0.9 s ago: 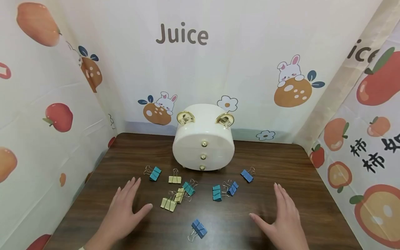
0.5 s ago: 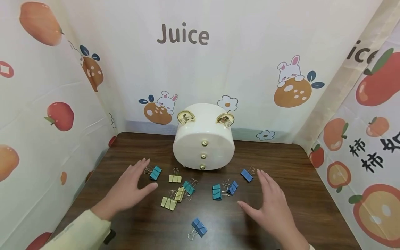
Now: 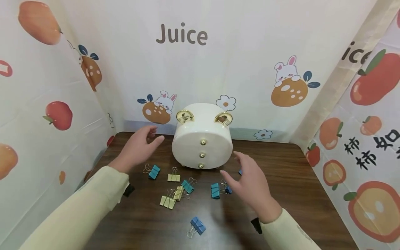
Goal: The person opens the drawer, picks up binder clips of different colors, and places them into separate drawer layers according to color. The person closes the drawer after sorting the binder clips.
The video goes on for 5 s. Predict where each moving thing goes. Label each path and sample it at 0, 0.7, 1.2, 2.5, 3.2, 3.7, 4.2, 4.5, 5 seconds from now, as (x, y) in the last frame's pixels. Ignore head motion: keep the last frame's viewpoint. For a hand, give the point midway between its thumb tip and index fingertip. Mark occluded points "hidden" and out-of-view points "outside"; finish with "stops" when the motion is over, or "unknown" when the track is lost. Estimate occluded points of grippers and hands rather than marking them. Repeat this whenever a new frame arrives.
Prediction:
white top drawer with gold knob: (203, 140) (203, 140) (203, 140) (202, 139) (202, 144) (201, 149) stops
left hand: (159, 132) (185, 112) (187, 114) stops
right hand: (228, 165) (204, 149) (200, 146) (203, 145) (203, 154) (204, 162) stops

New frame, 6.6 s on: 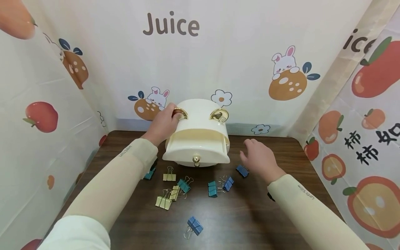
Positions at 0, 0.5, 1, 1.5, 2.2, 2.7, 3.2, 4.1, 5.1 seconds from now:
blue binder clip: (242, 171) (242, 171) (242, 171) (241, 171) (241, 172) (237, 163) (243, 145) (205, 137) (179, 141)
right hand: (245, 150) (245, 154) (243, 163) (243, 168) (243, 172) (240, 162) (246, 145) (209, 139) (184, 144)

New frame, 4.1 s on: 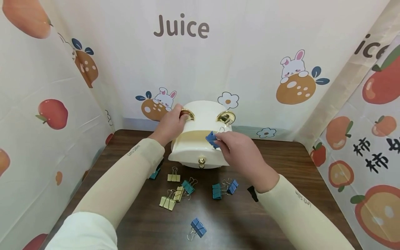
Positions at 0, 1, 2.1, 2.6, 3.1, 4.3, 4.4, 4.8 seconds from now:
blue binder clip: (213, 140) (185, 142) (184, 146) stops
right hand: (215, 141) (191, 145) (191, 144) (185, 133) (191, 157) (232, 185) (232, 186) (231, 188)

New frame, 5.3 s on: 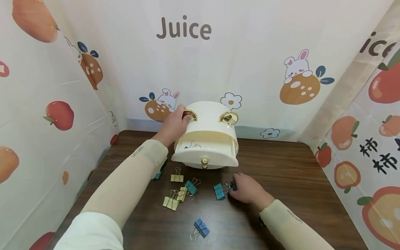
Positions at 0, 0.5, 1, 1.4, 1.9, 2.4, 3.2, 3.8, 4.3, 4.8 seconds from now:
blue binder clip: (234, 186) (235, 187) (241, 176) (247, 161) (244, 146) (232, 139) (218, 139) hidden hidden hidden
right hand: (233, 190) (233, 190) (240, 179) (246, 163) (243, 149) (230, 142) (214, 144) (212, 146) (206, 147) (206, 144)

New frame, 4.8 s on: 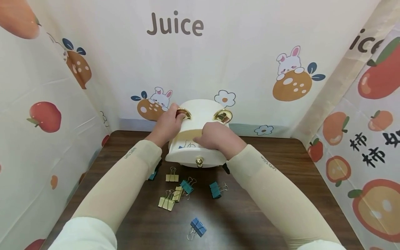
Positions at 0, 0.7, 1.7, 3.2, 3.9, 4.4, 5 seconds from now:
blue binder clip: (198, 227) (198, 227) (198, 227) (198, 227) (198, 226) (203, 211) (218, 188)
right hand: (200, 143) (202, 143) (204, 205) (196, 228) (195, 229) (199, 213) (217, 190)

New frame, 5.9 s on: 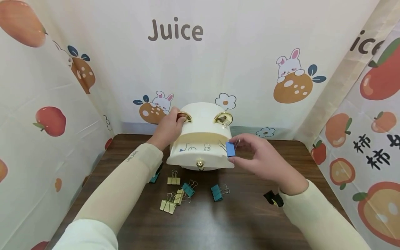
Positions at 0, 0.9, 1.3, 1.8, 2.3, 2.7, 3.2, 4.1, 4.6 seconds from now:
blue binder clip: (230, 149) (219, 142) (218, 143) (218, 145) (218, 147) (220, 150) stops
right hand: (230, 153) (218, 146) (217, 148) (219, 152) (222, 152) (221, 150) (216, 141) (200, 168) (199, 167)

